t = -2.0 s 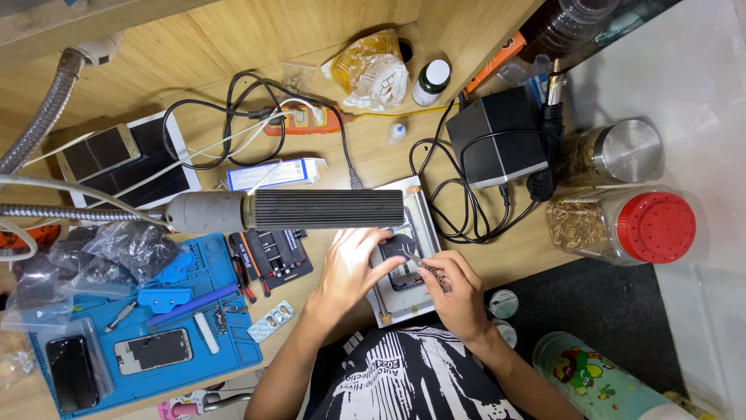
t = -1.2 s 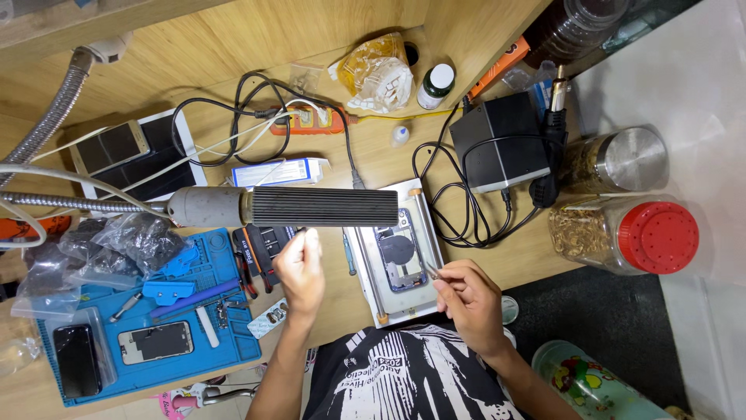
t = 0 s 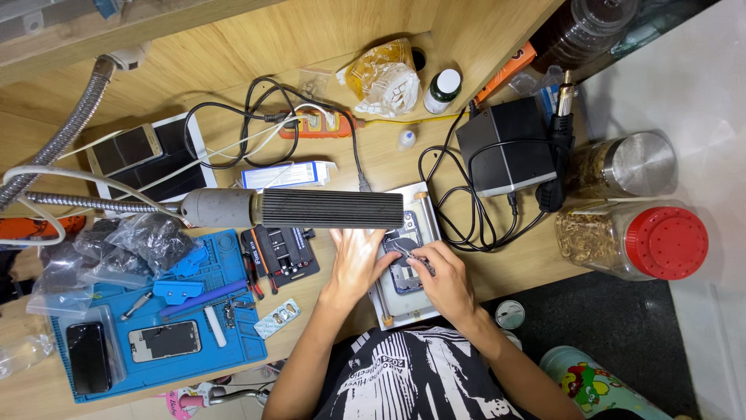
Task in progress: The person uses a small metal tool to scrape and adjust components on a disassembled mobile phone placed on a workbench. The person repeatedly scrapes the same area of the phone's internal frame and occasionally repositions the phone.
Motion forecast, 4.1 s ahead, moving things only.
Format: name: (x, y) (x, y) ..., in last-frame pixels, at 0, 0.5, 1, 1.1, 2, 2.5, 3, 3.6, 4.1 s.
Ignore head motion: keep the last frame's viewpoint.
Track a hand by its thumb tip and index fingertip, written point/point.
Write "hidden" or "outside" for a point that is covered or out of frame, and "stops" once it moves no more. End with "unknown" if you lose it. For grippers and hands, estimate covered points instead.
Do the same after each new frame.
small metal scraping tool: (418, 260) (414, 258) (421, 254) (417, 255) (418, 251) (419, 249) stops
left hand: (397, 255)/(390, 223) (395, 257)/(391, 217) (396, 256)/(387, 225) (395, 256)/(388, 221) (395, 258)/(383, 221) (395, 258)/(383, 218) (393, 247)/(384, 225) stops
right hand: (412, 261)/(415, 253) (409, 259)/(414, 252) (413, 253)/(417, 246) (412, 255)/(417, 247) (414, 252)/(419, 244) (415, 250)/(418, 242) stops

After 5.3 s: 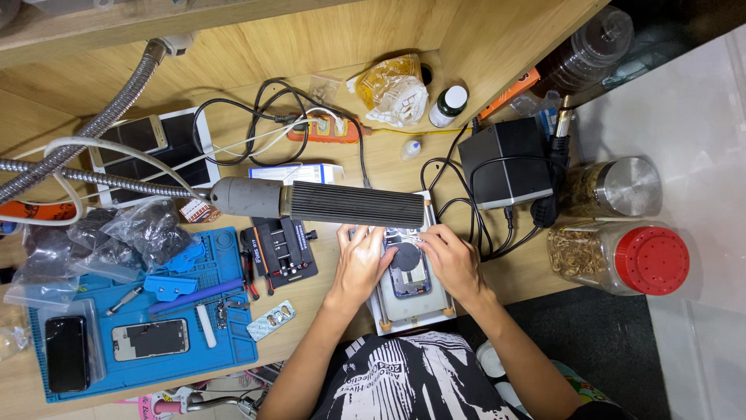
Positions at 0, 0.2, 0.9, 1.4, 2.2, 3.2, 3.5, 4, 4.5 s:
small metal scraping tool: (420, 239) (420, 238) (423, 231) (426, 229) (421, 230) (420, 232) (423, 232) (454, 217) hidden
right hand: (420, 244)/(421, 236) (422, 242)/(422, 234) (421, 232)/(428, 226) (421, 232)/(425, 224) (420, 236)/(423, 229) (420, 235)/(422, 228) (423, 235)/(423, 228) (447, 218)/(452, 211) (403, 165)/(416, 138)

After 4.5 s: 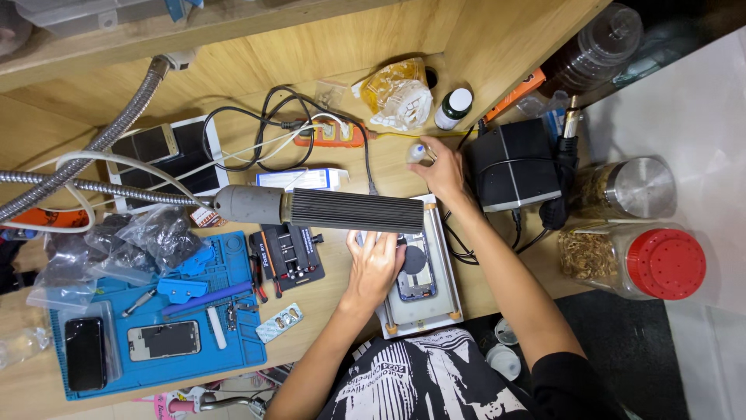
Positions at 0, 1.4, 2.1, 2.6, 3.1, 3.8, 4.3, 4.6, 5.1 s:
small metal scraping tool: hidden hidden hidden hidden hidden (477, 244) (435, 160) (430, 163) (461, 176)
small clear dropper bottle with blue tip: (417, 153) (450, 241) (447, 244) (443, 243) (444, 244) (459, 229) (426, 153) (418, 157) (416, 156)
left hand: (403, 248)/(397, 228) (402, 253)/(403, 238) (404, 249)/(403, 235) (405, 248)/(403, 235) (404, 247)/(402, 233) (404, 250)/(402, 236) (404, 266)/(400, 254) (404, 272)/(404, 259) (412, 265)/(412, 250)
right hand: (410, 167)/(423, 140) (455, 254)/(449, 229) (452, 258)/(444, 228) (448, 259)/(441, 228) (449, 260)/(442, 230) (455, 241)/(459, 214) (419, 164)/(431, 145) (414, 167)/(422, 149) (460, 186)/(456, 170)

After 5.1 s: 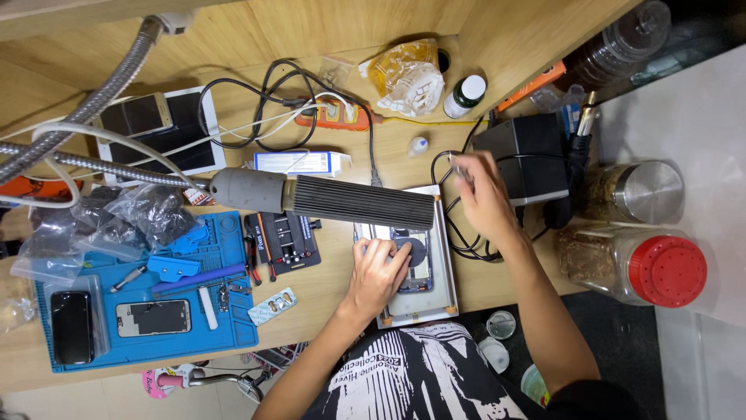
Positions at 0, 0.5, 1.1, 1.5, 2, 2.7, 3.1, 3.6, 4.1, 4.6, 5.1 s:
small metal scraping tool: (462, 173) (431, 233) (428, 234) (427, 233) (426, 232) (429, 231) (425, 232) stops
right hand: (460, 182)/(458, 166) (430, 238)/(431, 231) stops

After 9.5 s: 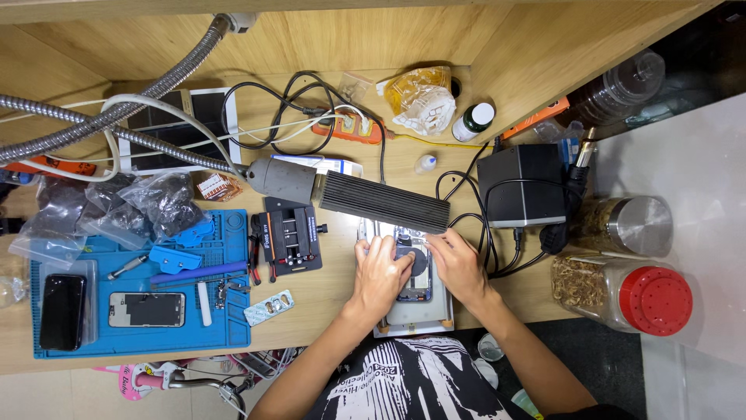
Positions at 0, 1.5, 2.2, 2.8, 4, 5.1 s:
small metal scraping tool: (427, 238) (420, 239) (417, 241) (416, 242) (432, 261) (453, 277)
left hand: (411, 268)/(413, 256) (410, 268)/(413, 256) (410, 267)/(412, 255) (409, 269)/(412, 255) (404, 258)/(401, 243) (428, 275)/(431, 253)
right hand: (429, 246)/(427, 236) (422, 245)/(421, 235) (421, 248)/(421, 238) (418, 248)/(418, 238) (428, 264)/(430, 252) (446, 279)/(448, 267)

